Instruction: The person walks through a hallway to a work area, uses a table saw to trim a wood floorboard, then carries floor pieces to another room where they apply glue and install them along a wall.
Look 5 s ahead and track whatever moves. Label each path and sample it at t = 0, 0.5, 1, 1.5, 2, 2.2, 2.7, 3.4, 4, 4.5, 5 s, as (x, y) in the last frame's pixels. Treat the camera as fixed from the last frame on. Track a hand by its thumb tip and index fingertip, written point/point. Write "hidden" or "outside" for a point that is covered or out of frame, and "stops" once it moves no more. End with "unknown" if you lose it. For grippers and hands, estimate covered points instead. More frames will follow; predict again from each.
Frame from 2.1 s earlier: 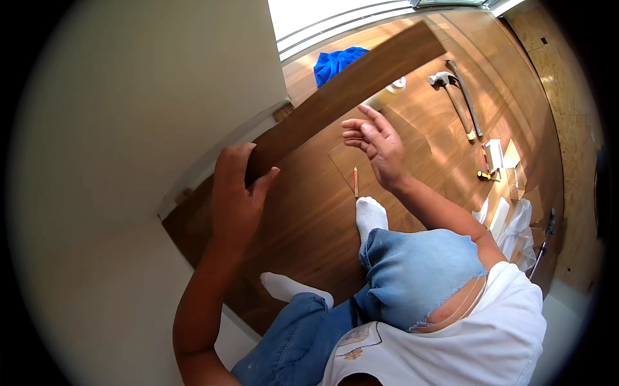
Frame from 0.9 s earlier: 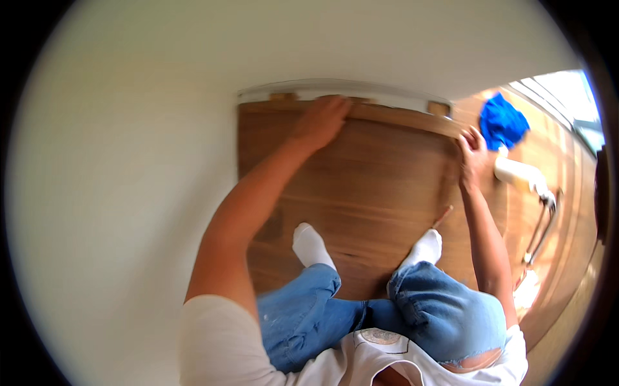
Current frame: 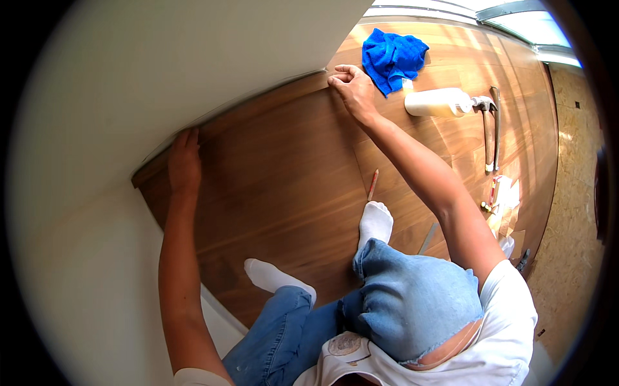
narrow brown wood floorboard: (237, 114) (237, 114) (231, 117) (233, 118) (227, 123) (227, 121) (227, 122) (211, 133) stops
left hand: (192, 146)/(194, 129) (191, 143)/(194, 129) (200, 143)/(200, 128) (208, 140)/(208, 132) (185, 154)/(185, 136) (185, 152)/(186, 136) (187, 157)/(189, 136) (165, 178)/(157, 161) (144, 192)/(137, 179) (147, 186)/(138, 178) (178, 161)/(170, 151)
right hand: (331, 79)/(337, 69) (332, 79)/(339, 69) (337, 78)/(347, 66) (346, 75)/(346, 65) (319, 82)/(311, 71) (326, 88)/(312, 72) (314, 88)/(314, 77) (321, 86)/(320, 72) (326, 83)/(324, 69) stops

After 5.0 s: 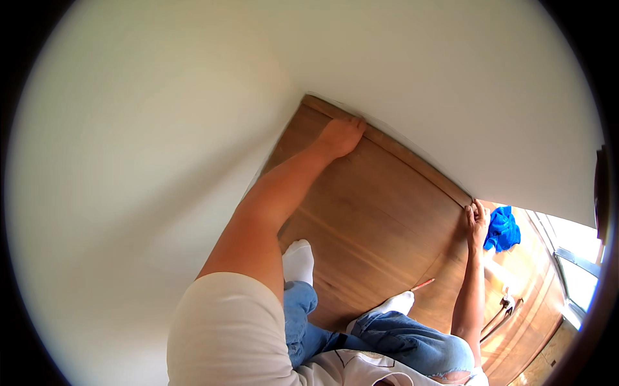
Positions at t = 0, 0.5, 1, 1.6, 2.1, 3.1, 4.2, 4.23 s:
narrow brown wood floorboard: (393, 147) (396, 150) (405, 156) (405, 157) (444, 203) hidden outside outside
left hand: (357, 133)/(359, 120) (366, 137)/(366, 126) (359, 136)/(361, 121) (357, 135)/(359, 120) (361, 157)/(369, 139) unknown
right hand: (469, 208)/(475, 200) (467, 209)/(474, 201) (463, 207)/(470, 201) (462, 207)/(467, 203) (498, 263)/(499, 260) outside outside outside

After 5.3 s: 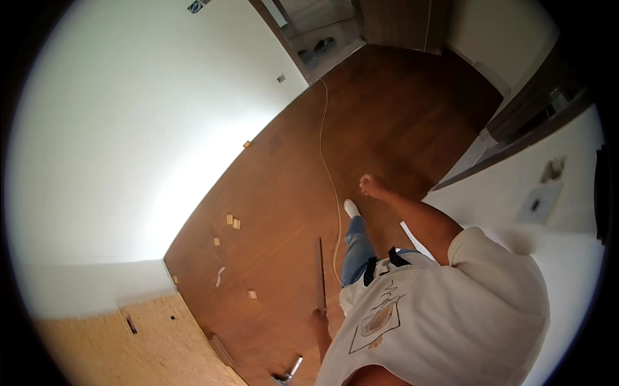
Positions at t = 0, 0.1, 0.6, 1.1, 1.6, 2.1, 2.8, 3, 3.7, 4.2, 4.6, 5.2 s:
narrow brown wood floorboard: (322, 282) (319, 257) (296, 164) (319, 104) (315, 78) (320, 63) (321, 62) (326, 59) hidden hidden hidden hidden
left hand: (326, 309)/(322, 311) (322, 287)/(318, 289) (291, 177)/(288, 183) (313, 114)/(309, 120) (313, 82)/(311, 87) (323, 66)/(321, 71) (324, 61)/(322, 66) (329, 56)/(328, 61) unknown
right hand: (364, 183)/(364, 184) (375, 166)/(375, 167) (445, 145)/(443, 147) (402, 39)/(402, 42) (392, 29)/(393, 31) outside outside (347, 1)/(347, 2) (325, 4)/(327, 6) (308, 9)/(309, 10) (281, 15)/(282, 15) (223, 48)/(225, 49)

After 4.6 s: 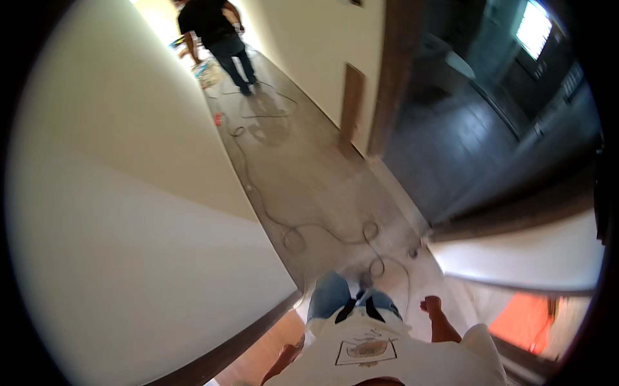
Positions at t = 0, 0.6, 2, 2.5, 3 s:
narrow brown wood floorboard: hidden hidden (224, 107) (217, 88) (208, 71)
right hand: (423, 296)/(422, 296) (372, 182)/(372, 185) (293, 80)/(296, 81) (261, 39)/(261, 41) (249, 38)/(249, 39)

